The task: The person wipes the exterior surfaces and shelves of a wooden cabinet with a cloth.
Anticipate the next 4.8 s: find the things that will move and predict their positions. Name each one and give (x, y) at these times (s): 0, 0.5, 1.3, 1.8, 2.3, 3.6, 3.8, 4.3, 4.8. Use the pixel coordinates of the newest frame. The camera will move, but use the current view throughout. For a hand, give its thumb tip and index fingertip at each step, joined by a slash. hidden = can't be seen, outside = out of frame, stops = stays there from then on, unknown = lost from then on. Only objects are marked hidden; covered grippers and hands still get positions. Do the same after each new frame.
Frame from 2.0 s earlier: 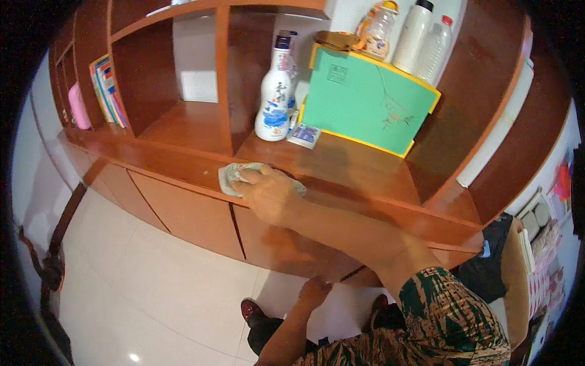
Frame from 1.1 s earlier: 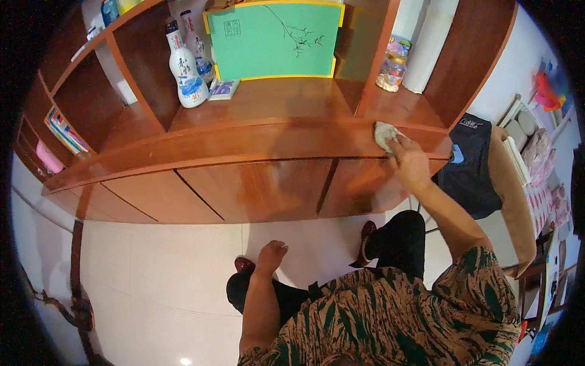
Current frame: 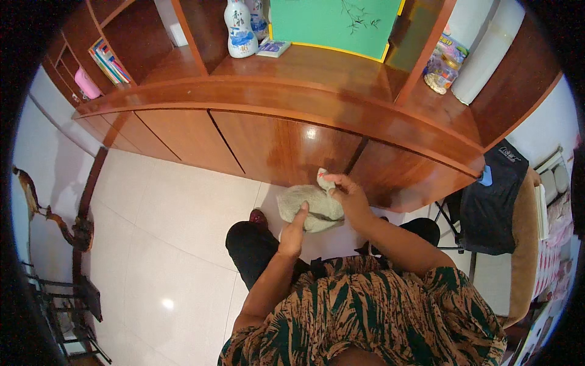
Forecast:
pale green cleaning cloth: (311, 205) (247, 194) (238, 140) (247, 172) (254, 184) (336, 156) (338, 164) (314, 174) (302, 191)
left hand: (305, 204)/(304, 198) (246, 195)/(261, 187) (238, 130)/(246, 128) (240, 165)/(247, 156) (247, 177)/(253, 170) (369, 145)/(350, 136) (361, 161)/(344, 151) (313, 163)/(326, 159) (289, 183)/(299, 177)
right hand: (329, 195)/(323, 180) (350, 146)/(338, 121) (366, 144)/(350, 107) (374, 149)/(353, 109) (377, 153)/(357, 116) (358, 139)/(345, 105) (358, 140)/(344, 107) stops

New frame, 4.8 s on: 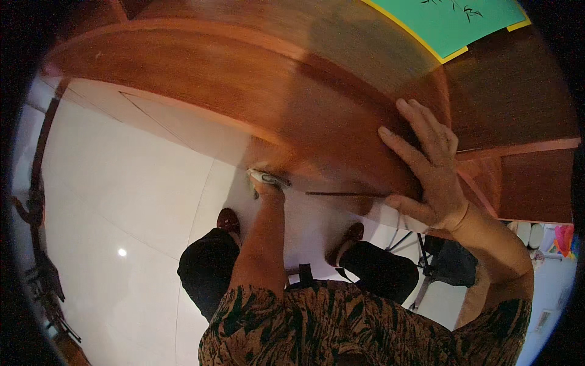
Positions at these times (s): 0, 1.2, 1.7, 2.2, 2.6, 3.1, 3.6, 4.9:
pale green cleaning cloth: (265, 179) (349, 198) (290, 163) (267, 173) (243, 170) (170, 134) (288, 155) (302, 101)
left hand: (251, 169)/(264, 159) (328, 178)/(352, 165) (314, 155)/(317, 158) (263, 165)/(266, 160) (226, 161)/(239, 154) (161, 122)/(178, 111) (311, 155)/(308, 150) (327, 136)/(306, 87)
right hand: (386, 204)/(385, 134) (379, 182)/(383, 126) (379, 182)/(380, 125) (389, 190)/(388, 130) (388, 198)/(386, 131) (381, 195)/(382, 136) (370, 184)/(386, 132) (429, 213)/(448, 178)

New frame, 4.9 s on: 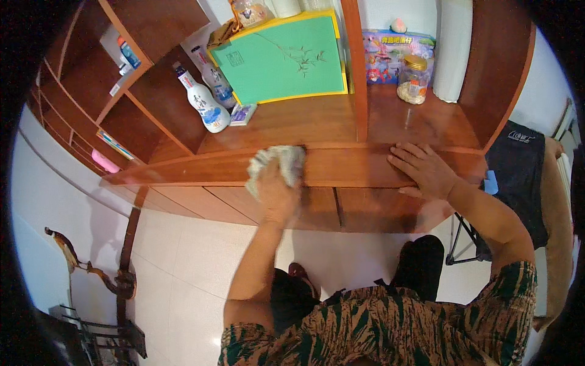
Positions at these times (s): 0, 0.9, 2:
pale green cleaning cloth: (277, 167) (201, 160) (251, 154)
left hand: (298, 177)/(277, 161) (202, 171)/(195, 157) (263, 164)/(259, 142)

